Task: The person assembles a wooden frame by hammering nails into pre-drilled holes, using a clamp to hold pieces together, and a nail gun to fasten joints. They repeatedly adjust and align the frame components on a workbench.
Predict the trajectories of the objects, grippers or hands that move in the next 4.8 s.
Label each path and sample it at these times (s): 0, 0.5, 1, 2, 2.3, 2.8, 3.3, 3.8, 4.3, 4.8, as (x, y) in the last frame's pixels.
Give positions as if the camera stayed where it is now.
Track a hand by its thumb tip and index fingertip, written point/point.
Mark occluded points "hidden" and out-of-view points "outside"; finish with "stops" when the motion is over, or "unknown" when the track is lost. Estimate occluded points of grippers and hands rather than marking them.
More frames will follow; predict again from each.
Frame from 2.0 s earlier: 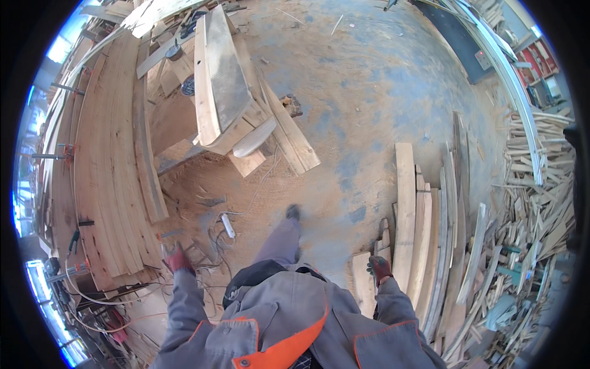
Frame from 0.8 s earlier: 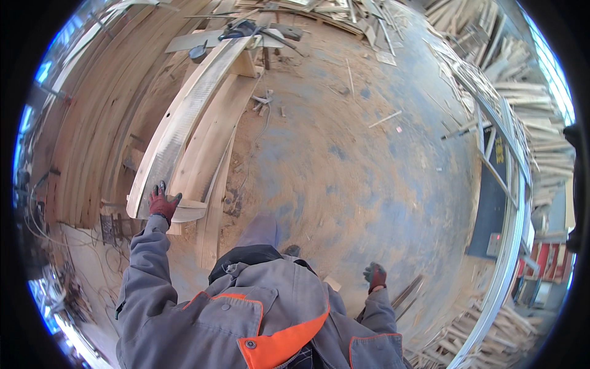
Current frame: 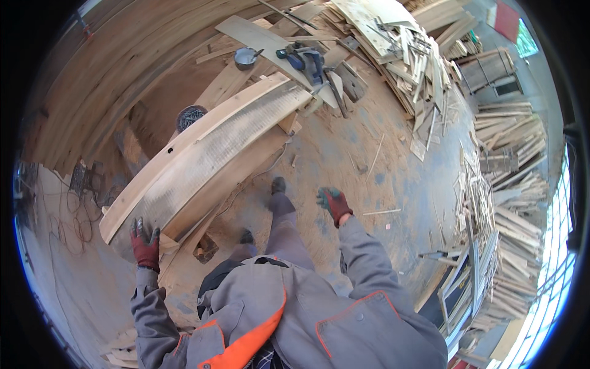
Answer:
metal C-clamp: (318, 96) (318, 96) (318, 96) (314, 111) (313, 109) (312, 108) (314, 109) (316, 100) (315, 100) (331, 101)
left hand: (156, 232)/(140, 219) (150, 217)/(134, 208) (179, 159)/(169, 147) (180, 150)/(172, 145) stops
right hand: (322, 192)/(319, 190) (299, 85)/(301, 78) (319, 121)/(323, 114) (326, 89)/(322, 91) (327, 89)/(318, 88) (325, 95)/(325, 103) (319, 93)/(316, 98) (316, 97)/(315, 102) (314, 100)/(313, 102) (331, 96)/(327, 99)

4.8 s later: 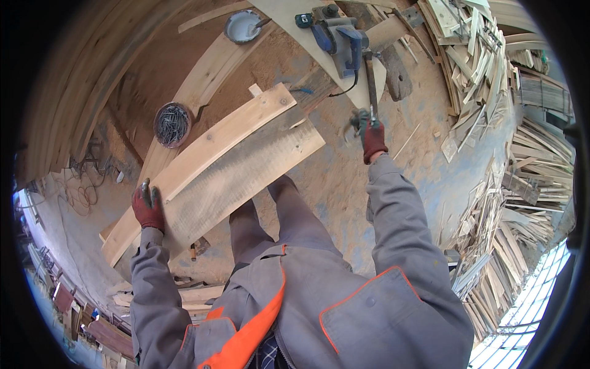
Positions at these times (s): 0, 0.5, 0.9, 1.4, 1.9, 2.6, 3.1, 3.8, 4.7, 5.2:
wooden box frame: (215, 171) (219, 179) (213, 195) (229, 194) (228, 205) (233, 221) (237, 225) (240, 225) (229, 234) (205, 200)
metal C-clamp: (360, 125) (339, 155) (319, 181) (342, 184) (264, 80) (302, 111) (320, 134) (276, 103) stops
left hand: (155, 189)/(148, 181) (155, 192)/(148, 182) (138, 210)/(126, 206) (112, 246)/(101, 245) (111, 240)/(115, 246) (136, 286)/(139, 289) (141, 297)/(142, 295) (145, 303)/(146, 301) (153, 318)/(150, 317) (135, 274)/(135, 273)
right hand: (363, 112)/(356, 112) (337, 115)/(333, 123) (337, 139)/(327, 144) (356, 137)/(349, 146) (259, 89)/(276, 74) (295, 125)/(313, 108) (312, 145)/(328, 133) (279, 117)/(295, 98) (304, 131)/(309, 117) (287, 124)/(298, 110)

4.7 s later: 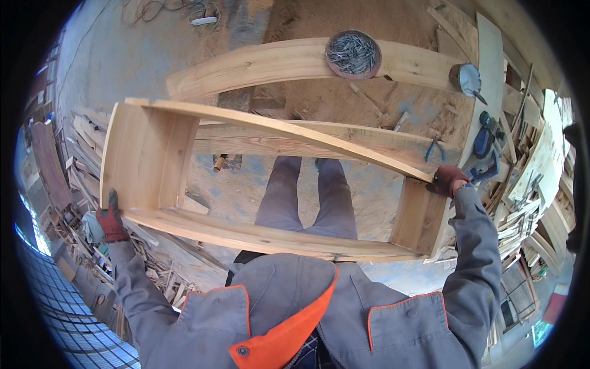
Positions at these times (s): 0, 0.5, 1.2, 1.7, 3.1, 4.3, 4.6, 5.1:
wooden box frame: (272, 180) (271, 129) (292, 128) (294, 141) (327, 156) (325, 156) (331, 160) (284, 149)
metal C-clamp: (439, 153) (438, 152) (451, 179) (426, 210) (419, 193) (416, 202) (415, 213) (433, 188)
left hand: (113, 195)/(110, 190) (134, 129)/(133, 126) (146, 77)/(142, 71) (260, 99)/(271, 61) (365, 131)/(372, 117) (352, 191)/(363, 181) (353, 197)/(359, 182) (229, 181)/(207, 168)
right hand: (432, 188)/(439, 181) (433, 174)/(444, 173) (440, 177)/(444, 172) (415, 201)/(428, 201) (407, 185)/(413, 189) (410, 186)/(414, 184) (427, 196)/(426, 191) (448, 166)/(445, 163)

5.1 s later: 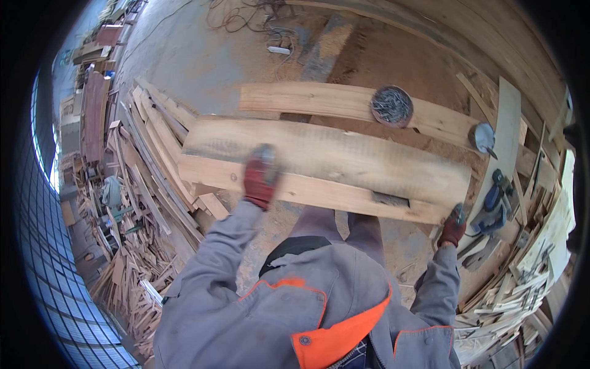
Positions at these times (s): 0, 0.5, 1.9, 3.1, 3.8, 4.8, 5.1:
wooden box frame: (323, 171) (318, 167) (359, 165) (351, 161) (343, 158) (353, 160) (358, 156)
metal C-clamp: (441, 229) (440, 241) (412, 238) (404, 247) (410, 246) (399, 244) (398, 246)
left hand: (278, 171)/(265, 155) (183, 139)/(189, 145) (418, 194)/(432, 162) (398, 202)/(408, 183) (404, 200)/(414, 182) (428, 207)/(431, 178) (425, 210)/(429, 182)
right hand: (456, 209)/(454, 209) (463, 222)/(458, 226) (423, 225)/(423, 224) (391, 242)/(404, 239) (395, 240)/(408, 237) (392, 240)/(400, 237) (389, 240)/(398, 236)

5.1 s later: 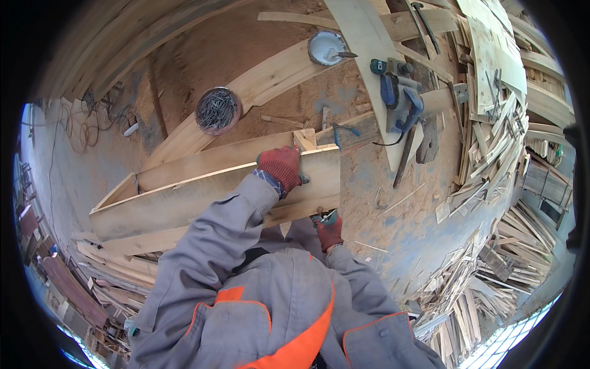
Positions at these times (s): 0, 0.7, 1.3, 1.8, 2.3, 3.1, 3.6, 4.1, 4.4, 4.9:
wooden box frame: (217, 189) (221, 190) (217, 195) (210, 200) (204, 201) (204, 201) (204, 201) (204, 201) (204, 201) (218, 199)
metal C-clamp: (325, 216) (326, 220) (334, 179) (341, 176) (345, 172) (347, 171) (346, 171) (347, 171) (345, 173) (338, 169)
left hand: (306, 183)/(292, 151) (312, 177)/(297, 162) (311, 173)/(299, 156) (194, 209)/(168, 202) (197, 209)/(171, 201) (199, 208)/(172, 199) (199, 208)/(172, 199) (199, 208)/(172, 199) (198, 207)/(172, 198) (226, 220)/(202, 220)
right hand: (313, 219)/(318, 209) (312, 222)/(318, 212) (315, 188)/(328, 171) (319, 184)/(324, 170) (326, 181)/(330, 168) (325, 180)/(328, 168) (327, 180)/(326, 169) (327, 180)/(328, 168) (327, 181)/(329, 169) (317, 179)/(321, 168)

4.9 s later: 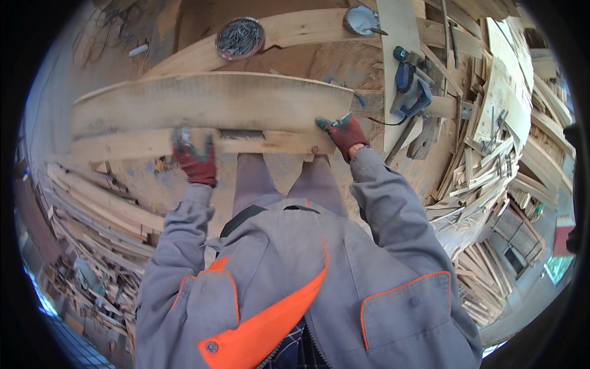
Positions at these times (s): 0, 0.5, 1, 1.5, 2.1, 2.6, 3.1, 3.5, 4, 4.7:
wooden box frame: (212, 115) (228, 112) (226, 105) (224, 103) (220, 101) (229, 95) (232, 95) (225, 99) (227, 97) (223, 104)
metal C-clamp: (343, 120) (333, 118) (333, 126) (327, 158) (326, 157) (301, 170) (298, 169) (356, 145) (350, 114) (354, 124)
left hand: (213, 138)/(189, 130) (313, 161)/(303, 145) (315, 110)/(312, 83) (318, 114)/(316, 87) (315, 111)/(315, 88) (317, 111)/(316, 86) (315, 111)/(315, 87) (318, 111)/(312, 75) (281, 113)/(279, 80) (151, 120)/(129, 120)
right hand: (320, 123)/(326, 116) (313, 122)/(322, 117) (312, 130)/(326, 117) (308, 157)/(316, 147) (308, 155)/(319, 143) (292, 170)/(294, 167) (288, 170)/(294, 168) (347, 137)/(354, 134) (341, 108)/(352, 105) (346, 118)/(352, 111)

